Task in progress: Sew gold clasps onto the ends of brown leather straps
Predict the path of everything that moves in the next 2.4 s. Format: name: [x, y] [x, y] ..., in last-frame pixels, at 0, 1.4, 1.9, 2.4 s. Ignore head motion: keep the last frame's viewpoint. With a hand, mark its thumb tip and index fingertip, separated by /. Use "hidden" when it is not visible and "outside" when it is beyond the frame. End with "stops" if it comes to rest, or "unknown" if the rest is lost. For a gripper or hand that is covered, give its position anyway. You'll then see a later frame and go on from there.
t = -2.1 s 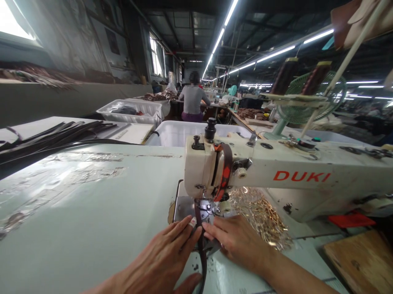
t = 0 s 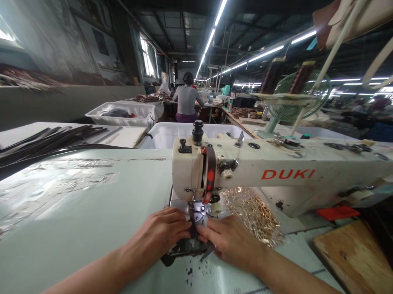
brown leather strap: [193, 225] [166, 177] [167, 188] [168, 200]
left hand: [193, 232]/[196, 228] [171, 216]/[190, 207] unknown

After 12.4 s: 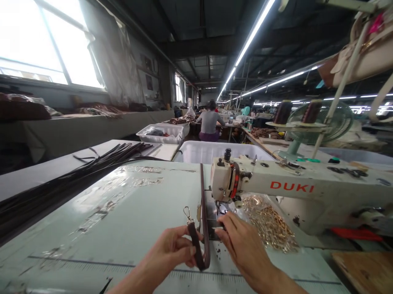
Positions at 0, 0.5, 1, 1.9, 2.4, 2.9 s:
brown leather strap: [204, 212] [196, 214] [194, 212] [194, 214] stops
gold clasp: [187, 213] [186, 225] [190, 224] [186, 225] [186, 226] [189, 234]
metal thread snips: [219, 229] [199, 243] [203, 252] [212, 257] hidden hidden
left hand: [200, 246]/[202, 240] [196, 271]/[198, 261] [192, 271]/[194, 266] [194, 271]/[193, 268] [194, 275]/[194, 272] [194, 282]/[194, 276]
right hand: [217, 231]/[218, 229] [200, 244]/[204, 252] [199, 257]/[203, 252] [195, 260]/[203, 260] [195, 258]/[205, 289] [195, 267]/[207, 283]

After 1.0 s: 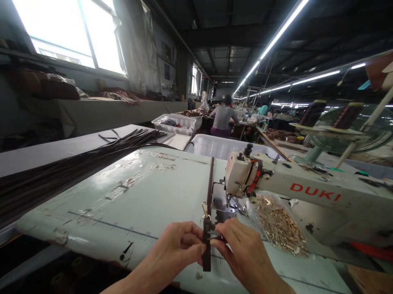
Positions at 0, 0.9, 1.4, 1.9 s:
gold clasp: [205, 210] [201, 210] [201, 211] [204, 218]
metal thread snips: [216, 236] [226, 242] hidden hidden
left hand: [206, 250]/[207, 247] [208, 251]/[205, 248] [208, 254]/[207, 252] [208, 260]/[207, 255]
right hand: [213, 240]/[216, 236] [211, 241]/[216, 243] [211, 240]/[216, 268] [209, 247]/[218, 264]

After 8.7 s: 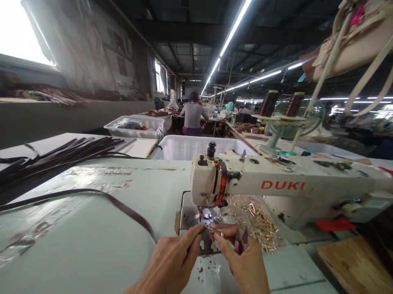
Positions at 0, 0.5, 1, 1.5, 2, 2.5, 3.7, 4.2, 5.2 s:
brown leather strap: [101, 194] [104, 194] [101, 202] [102, 203] [109, 208] [110, 199] [134, 181] [131, 182] [137, 181]
gold clasp: [210, 229] [205, 236] [213, 250] [207, 245] [205, 240] [203, 235] [203, 236] [204, 236] [201, 232]
metal thread snips: [241, 240] [224, 257] [236, 242] [217, 239] [220, 233] [208, 226] [206, 228] [207, 227] [208, 231]
left hand: [198, 238]/[206, 229] [195, 235]/[199, 235] [199, 250]/[205, 248] [199, 250]/[202, 260] [201, 237]/[210, 243] [194, 228]/[197, 232] [197, 222]/[203, 222] [196, 224]/[199, 229] [194, 222]/[199, 224]
right hand: [217, 234]/[218, 238] [209, 243]/[209, 253] [219, 253]/[229, 255] [206, 254]/[210, 260] [210, 240]/[211, 248] [204, 231]/[204, 228] [210, 225]/[204, 222] [211, 225]/[205, 222] [214, 229]/[210, 228]

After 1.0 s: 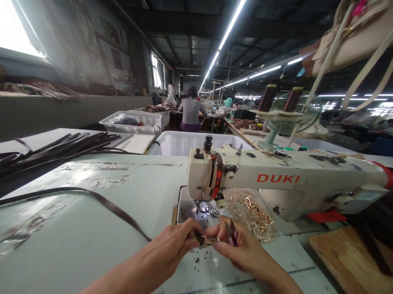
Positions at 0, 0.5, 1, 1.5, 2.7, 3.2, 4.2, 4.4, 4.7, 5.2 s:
brown leather strap: [95, 195] [96, 197] [103, 201] [105, 193] [130, 175] [127, 176] [133, 176] [131, 176] [125, 178] [123, 179]
gold clasp: [209, 241] [203, 237] [201, 232] [199, 228] [199, 228] [200, 228] [198, 225] stops
metal thread snips: [232, 233] [212, 231] [216, 225] [205, 219] stops
left hand: [195, 241]/[201, 239] [195, 241]/[198, 251] [197, 229]/[206, 235] [191, 221]/[194, 225] [193, 215]/[200, 215] [193, 217]/[196, 221] [191, 215]/[196, 217] [191, 213]/[197, 215] [193, 208]/[197, 212] [192, 209]/[196, 211]
right hand: [214, 244]/[224, 245] [202, 245]/[206, 251] [206, 231]/[207, 239] [201, 224]/[201, 221] [207, 218]/[201, 215] [207, 218]/[202, 215] [211, 222]/[207, 221] [214, 220]/[206, 215] [213, 219]/[202, 207] [210, 217]/[201, 207]

